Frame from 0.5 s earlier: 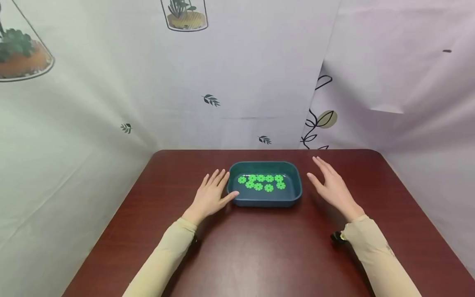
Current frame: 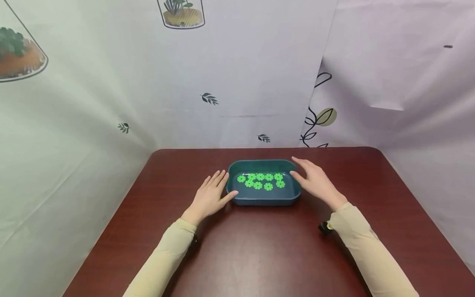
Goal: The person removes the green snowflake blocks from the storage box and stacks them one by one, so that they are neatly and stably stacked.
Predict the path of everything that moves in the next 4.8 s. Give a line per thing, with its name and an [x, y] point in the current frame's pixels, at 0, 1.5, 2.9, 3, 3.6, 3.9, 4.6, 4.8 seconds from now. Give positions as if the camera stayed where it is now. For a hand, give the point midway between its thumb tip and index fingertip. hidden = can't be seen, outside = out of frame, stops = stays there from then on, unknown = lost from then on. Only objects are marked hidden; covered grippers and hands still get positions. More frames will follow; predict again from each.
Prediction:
green snowflake block: [278, 177] [277, 176] [278, 185] [278, 185] [278, 171] [277, 156] [302, 143] [317, 144]
right hand: [290, 167] [273, 181] [279, 187] [278, 187] [274, 171] [273, 156] [301, 141] [316, 142]

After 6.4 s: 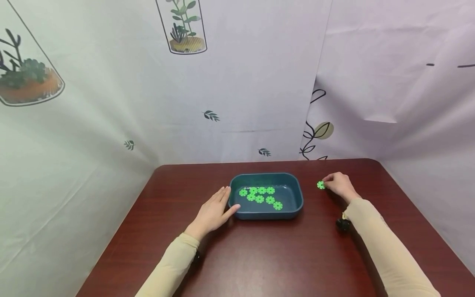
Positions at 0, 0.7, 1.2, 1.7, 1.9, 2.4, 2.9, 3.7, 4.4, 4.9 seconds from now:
right hand: [323, 184] [325, 186] [325, 181] [312, 167] [304, 165] [291, 172] [282, 185] [277, 207] [279, 210] [279, 210]

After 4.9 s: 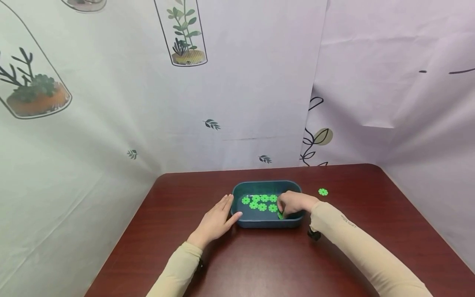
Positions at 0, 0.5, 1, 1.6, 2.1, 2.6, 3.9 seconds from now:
green snowflake block: [281, 215] [278, 217] [276, 218] [274, 216] [271, 201] [278, 183] [322, 186]
right hand: [281, 217] [276, 220] [276, 220] [272, 219] [269, 201] [278, 183] [325, 185]

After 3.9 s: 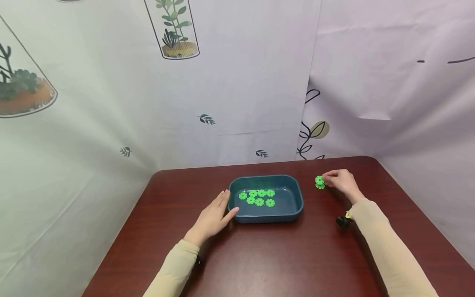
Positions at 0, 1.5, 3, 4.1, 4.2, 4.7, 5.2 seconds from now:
right hand: [322, 178] [323, 183] [320, 177] [267, 168] [264, 172] [260, 189] [267, 198]

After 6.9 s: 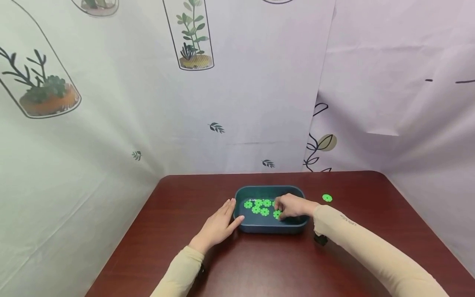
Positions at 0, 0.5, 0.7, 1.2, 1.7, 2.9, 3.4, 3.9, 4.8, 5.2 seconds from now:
green snowflake block: [277, 214] [276, 215] [277, 214] [276, 204] [285, 186] [324, 183] [325, 193] [327, 196] stops
right hand: [274, 218] [274, 218] [275, 217] [273, 204] [284, 186] [325, 181] [328, 191] [330, 195] [326, 200] [326, 200]

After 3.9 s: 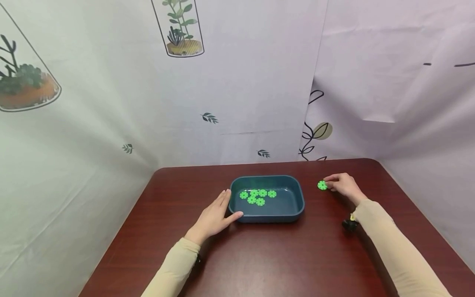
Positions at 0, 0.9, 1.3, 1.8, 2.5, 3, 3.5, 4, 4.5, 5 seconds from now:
right hand: [325, 184] [321, 189] [321, 188] [321, 187] [323, 182] [295, 165] [258, 171] [244, 187] [241, 196] [245, 202]

